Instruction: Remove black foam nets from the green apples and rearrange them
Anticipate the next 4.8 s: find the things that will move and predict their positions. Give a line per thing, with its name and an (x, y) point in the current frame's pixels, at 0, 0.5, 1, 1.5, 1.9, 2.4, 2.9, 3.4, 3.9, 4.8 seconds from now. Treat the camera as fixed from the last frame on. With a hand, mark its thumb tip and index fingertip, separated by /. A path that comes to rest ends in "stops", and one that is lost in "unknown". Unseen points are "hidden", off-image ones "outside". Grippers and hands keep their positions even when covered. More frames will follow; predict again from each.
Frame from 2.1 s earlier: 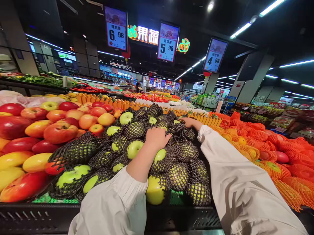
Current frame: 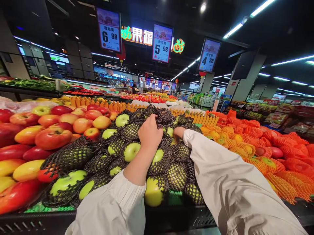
green apple in clear wrap: hidden (174, 127) (174, 125) (173, 133) (174, 135) (174, 137) (174, 137) (171, 126) (167, 121) (169, 124)
black foam net: (163, 117) (166, 120) (174, 121) (182, 122) (187, 122) (187, 123) (182, 124) (184, 123) (181, 122) (199, 148)
left hand: (157, 127)/(157, 118) (158, 128)/(159, 120) (171, 138)/(169, 126) (180, 142)/(172, 126) (177, 146)/(174, 129) (176, 149)/(174, 134) (177, 147)/(173, 132) (180, 134)/(168, 120) (176, 127)/(162, 115) (177, 133)/(166, 119)

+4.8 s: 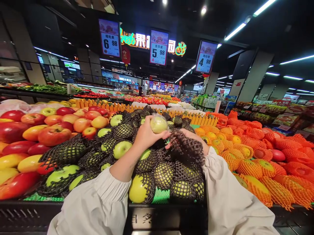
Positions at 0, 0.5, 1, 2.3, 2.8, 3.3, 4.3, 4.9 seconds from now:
green apple in clear wrap: (158, 124) (161, 125) (162, 125) (146, 117) (160, 124) (167, 128) (173, 128) (169, 133)
black foam net: (186, 148) (172, 146) (174, 139) (160, 124) (171, 132) (173, 135) (172, 131) (170, 135)
left hand: (166, 133)/(156, 119) (165, 135)/(162, 118) (165, 136)/(162, 116) (157, 122)/(145, 114) (168, 132)/(162, 117) (170, 133)/(163, 119) (168, 134)/(163, 128) (162, 143)/(171, 121)
right hand: (180, 137)/(174, 139) (170, 132)/(172, 131) (168, 128)/(172, 127) (173, 130)/(167, 118) unknown

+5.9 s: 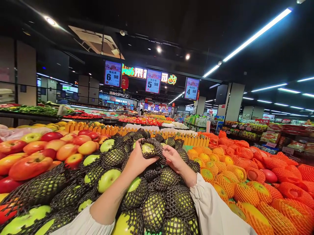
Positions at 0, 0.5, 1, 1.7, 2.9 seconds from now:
green apple in clear wrap: (149, 149) (149, 149) (148, 149) (156, 154) (166, 143)
black foam net: (152, 150) (151, 148) (150, 148) (156, 154) (166, 143)
black foam net: hidden hidden hidden (143, 136) (130, 130)
left hand: (158, 156)/(145, 141) (157, 154)/(145, 142) (155, 156)/(143, 141) (162, 163)/(154, 144) (139, 144)/(127, 130)
right hand: (163, 152)/(163, 151) (162, 152)/(163, 148) (160, 155)/(162, 146) (154, 167)/(156, 142) (164, 151)/(167, 136)

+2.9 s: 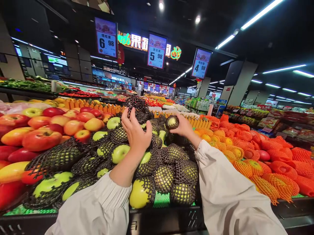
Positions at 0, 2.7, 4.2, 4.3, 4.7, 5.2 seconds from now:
black foam net: (138, 108) (146, 120) (164, 138) (161, 137) (161, 137) (160, 133)
pale green apple: hidden hidden (169, 137) (170, 138) (170, 137) (166, 131)
left hand: (148, 122)/(135, 107) (153, 124)/(152, 121) (167, 128)/(165, 129) (160, 127)/(158, 130) unknown

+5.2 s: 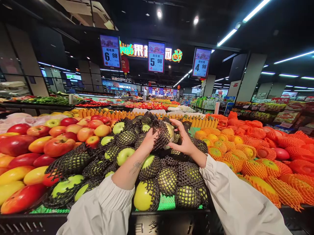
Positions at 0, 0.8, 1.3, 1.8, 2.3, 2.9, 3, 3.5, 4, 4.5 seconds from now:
black foam net: (161, 134) (160, 133) (161, 132) (165, 133) (165, 131) (168, 133) (169, 134) (168, 137) (167, 140) (201, 125)
pale green apple: (167, 133) (161, 133) (162, 133) (167, 137) (168, 136) (172, 136) (172, 136) (170, 138) (168, 141) (200, 125)
left hand: (166, 128)/(163, 127) (156, 126)/(157, 127) (157, 126)/(156, 126) (163, 130)/(163, 131) (165, 130)/(164, 128) (170, 133)/(166, 127) (169, 132)/(167, 127) (161, 127)/(162, 129) (158, 132)/(162, 131) (161, 128)/(164, 133)
right hand: (168, 144)/(169, 123) (172, 132)/(174, 130) (171, 134)/(175, 127) (173, 130)/(174, 127) (175, 129)/(171, 129) (166, 143)/(169, 130) (167, 140)/(171, 128) (167, 144)/(173, 117) (167, 146)/(166, 128) (198, 125)/(206, 121)

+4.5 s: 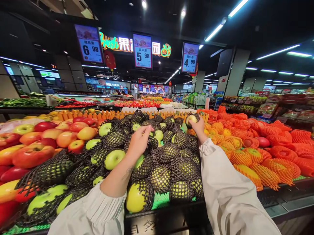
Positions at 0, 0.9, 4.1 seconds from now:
black foam net: (192, 121) (183, 127) hidden
pale green apple: (191, 121) (183, 127) hidden
left hand: (151, 126)/(154, 131) (153, 128)/(154, 133) (160, 140)/(157, 145)
right hand: (189, 121)/(197, 116) (181, 130)/(182, 124) (235, 105)/(213, 128)

